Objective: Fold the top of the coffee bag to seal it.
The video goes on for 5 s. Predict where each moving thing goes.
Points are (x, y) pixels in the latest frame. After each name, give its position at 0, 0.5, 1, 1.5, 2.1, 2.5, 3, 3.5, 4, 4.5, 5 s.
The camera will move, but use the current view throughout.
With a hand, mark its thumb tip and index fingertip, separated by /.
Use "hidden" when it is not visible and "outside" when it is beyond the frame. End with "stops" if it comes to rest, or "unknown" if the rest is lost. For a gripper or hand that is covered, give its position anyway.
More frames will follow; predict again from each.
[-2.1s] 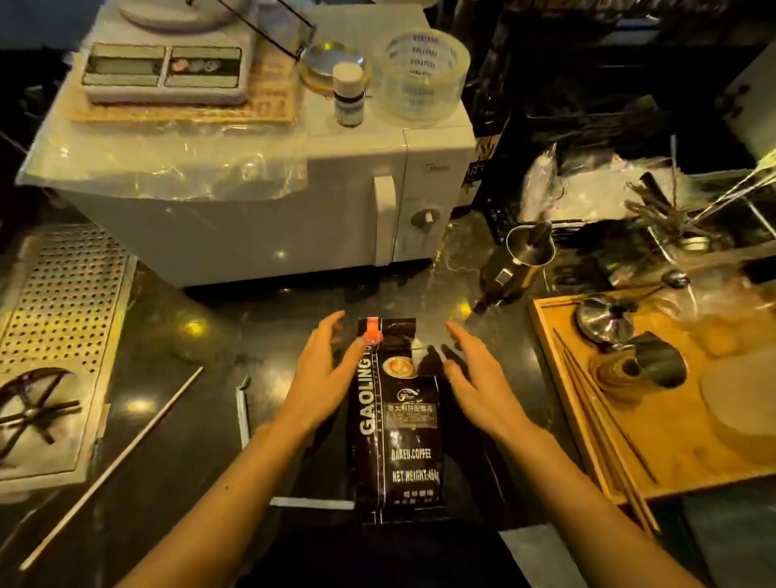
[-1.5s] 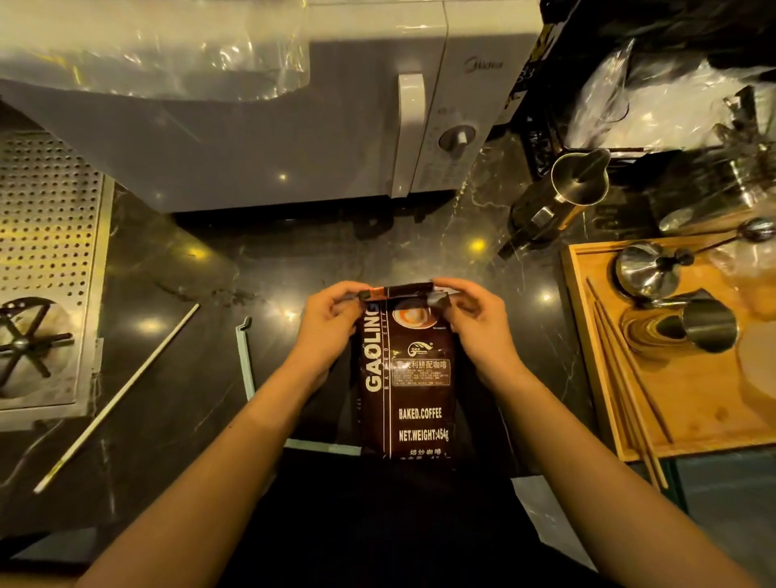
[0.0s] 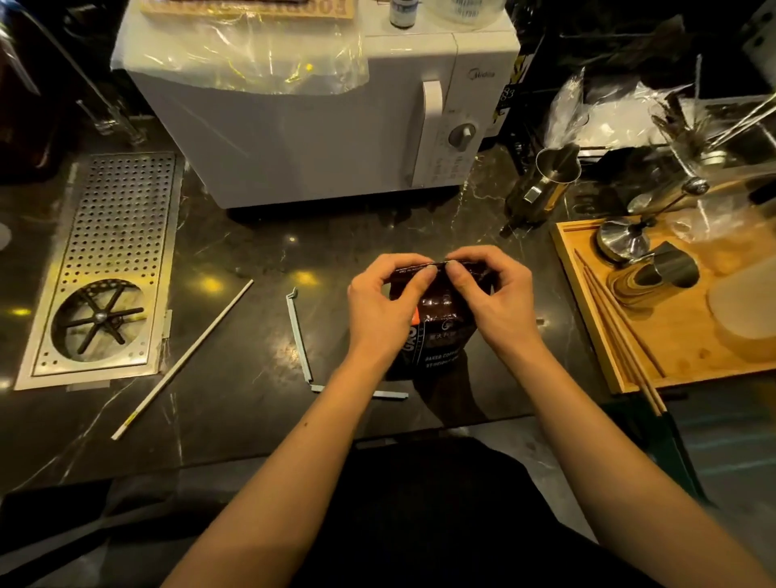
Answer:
brown coffee bag with orange label: (436, 318) (470, 294) (464, 297) (460, 296) (457, 291) (466, 297) stops
left hand: (429, 268)/(429, 258) (442, 244)/(445, 239) (437, 244)/(441, 240) (423, 233)/(434, 233) (418, 230)/(433, 227) (446, 243)/(445, 240) (446, 245)/(445, 246) (435, 250)/(437, 243) (428, 250)/(428, 242) (424, 251)/(428, 239) (430, 268)/(433, 256)
right hand: (450, 264)/(448, 255) (456, 240)/(456, 240) (458, 238)/(471, 244) (472, 223)/(465, 230) (481, 214)/(464, 225) (470, 232)/(464, 233) (461, 241)/(457, 244) (464, 238)/(463, 243) (472, 236)/(469, 240) (488, 236)/(482, 234) (481, 256)/(481, 248)

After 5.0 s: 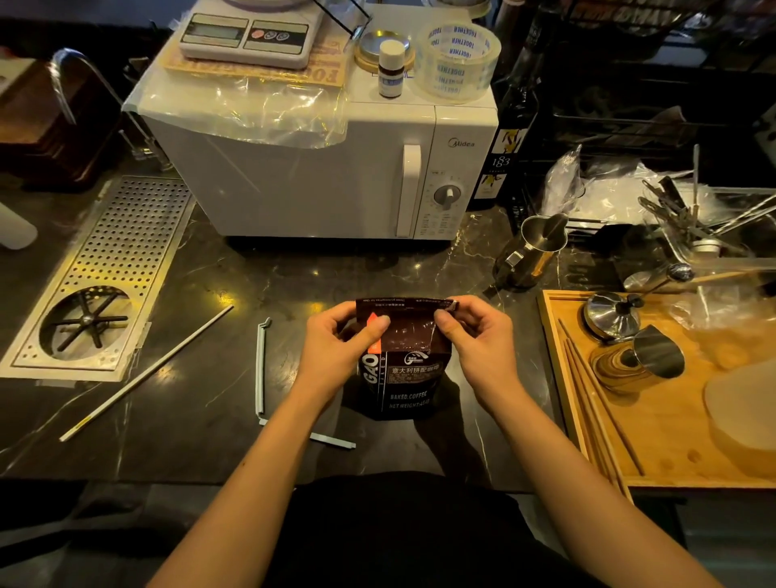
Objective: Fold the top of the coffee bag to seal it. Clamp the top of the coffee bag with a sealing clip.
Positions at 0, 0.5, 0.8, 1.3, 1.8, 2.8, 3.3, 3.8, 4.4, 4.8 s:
brown coffee bag with orange label: (403, 358) (318, 337) (191, 355) (97, 379) (196, 345) (370, 340) stops
light blue sealing clip: (261, 410) (261, 410) (261, 410) (223, 373) (277, 339) (372, 312) (355, 304) (348, 301) stops
left hand: (383, 318)/(386, 307) (288, 316)/(282, 299) (148, 346)/(130, 326) (73, 360)/(52, 348) (184, 320)/(174, 309) (345, 299)/(348, 288) (345, 299)/(349, 289) (344, 299)/(344, 286) (351, 319)/(313, 271) (323, 313)/(313, 280)
right hand: (437, 313)/(434, 305) (373, 301)/(370, 277) (273, 395)/(269, 361) (256, 420)/(260, 399) (316, 332)/(321, 307) (425, 298)/(417, 284) (411, 290)/(400, 283) (402, 290)/(393, 288) (404, 292)/(394, 294) (406, 292)/(397, 294)

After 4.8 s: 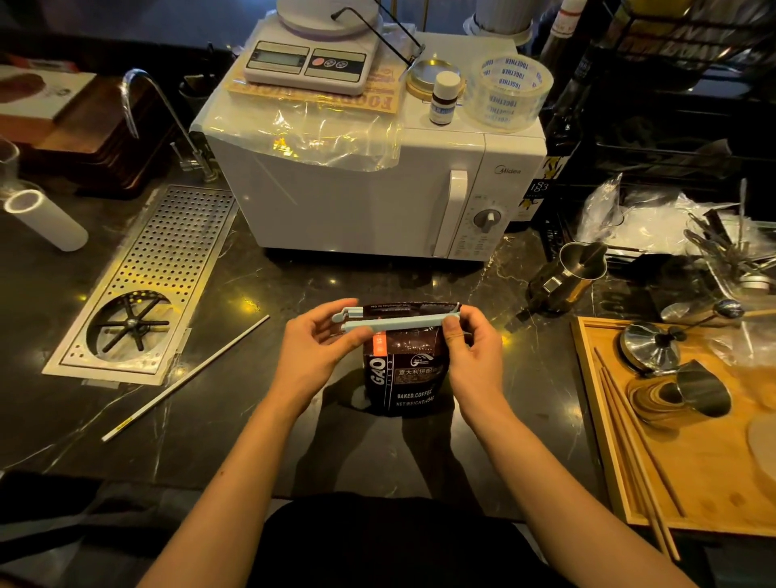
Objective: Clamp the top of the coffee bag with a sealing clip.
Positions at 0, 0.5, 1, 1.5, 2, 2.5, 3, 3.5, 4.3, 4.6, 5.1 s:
left hand: (368, 332)/(358, 298) (364, 326)/(360, 313) (366, 324)/(362, 307) (368, 322)/(366, 312) (387, 325)/(383, 306) (383, 326)/(379, 309) (385, 328)/(381, 312) (385, 330)/(383, 309) (369, 321)/(374, 312) (373, 320)/(368, 301) (406, 307)/(407, 304)
right hand: (448, 314)/(439, 316) (449, 315)/(439, 315) (449, 313)/(440, 313) (450, 313)/(442, 312) (445, 321)/(444, 306) (395, 329)/(391, 305) (392, 324)/(393, 310) (411, 332)/(409, 310) (446, 322)/(444, 309) (447, 322)/(446, 302) (419, 307)/(417, 307)

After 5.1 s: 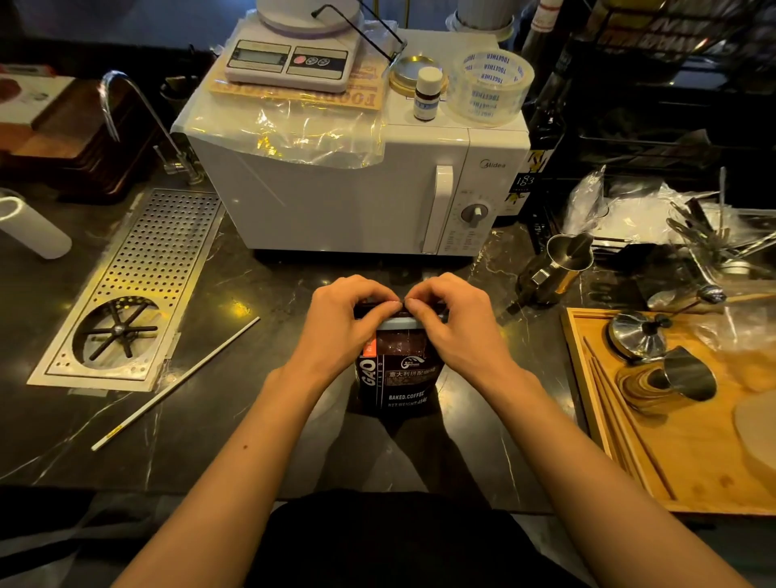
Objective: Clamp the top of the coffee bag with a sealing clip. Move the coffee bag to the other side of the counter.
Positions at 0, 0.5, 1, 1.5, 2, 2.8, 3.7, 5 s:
brown coffee bag with orange label: (399, 361) (399, 360) (402, 361) (402, 356) (401, 336) (401, 327) (452, 360) hidden
light blue sealing clip: (396, 324) (398, 325) (399, 329) (393, 317) (392, 289) (393, 270) (468, 288) hidden
left hand: (395, 303)/(397, 299) (392, 304)/(393, 302) (385, 303)/(382, 309) (370, 299)/(366, 290) (395, 374)/(362, 314) (387, 364)/(360, 304) (412, 425)/(407, 317) unknown
right hand: (409, 302)/(406, 303) (418, 300)/(413, 306) (428, 304)/(434, 313) (441, 305)/(432, 302) (418, 364)/(437, 319) (409, 363)/(438, 314) (442, 436)/(525, 383) unknown

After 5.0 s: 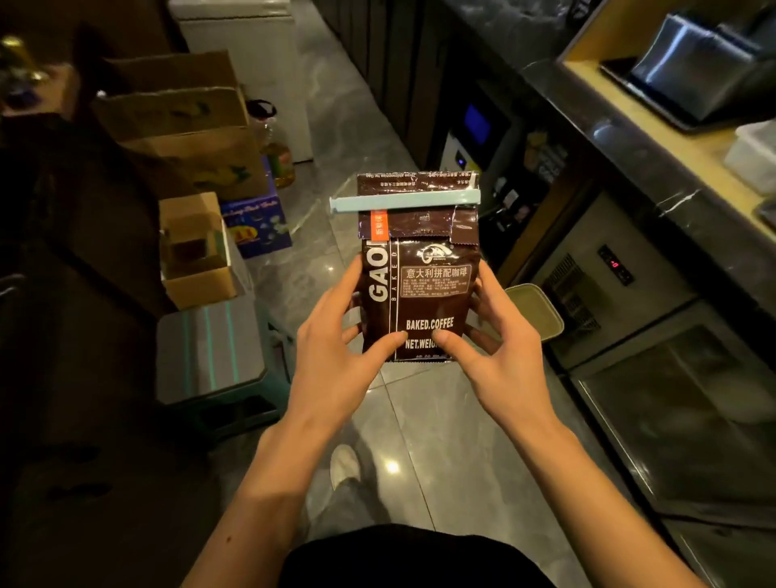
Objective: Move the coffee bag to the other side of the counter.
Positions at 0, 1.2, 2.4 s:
brown coffee bag with orange label: (418, 268) outside outside
light blue sealing clip: (405, 200) outside outside
left hand: (406, 336)/(364, 250) outside outside
right hand: (433, 331)/(476, 254) (475, 2)/outside outside

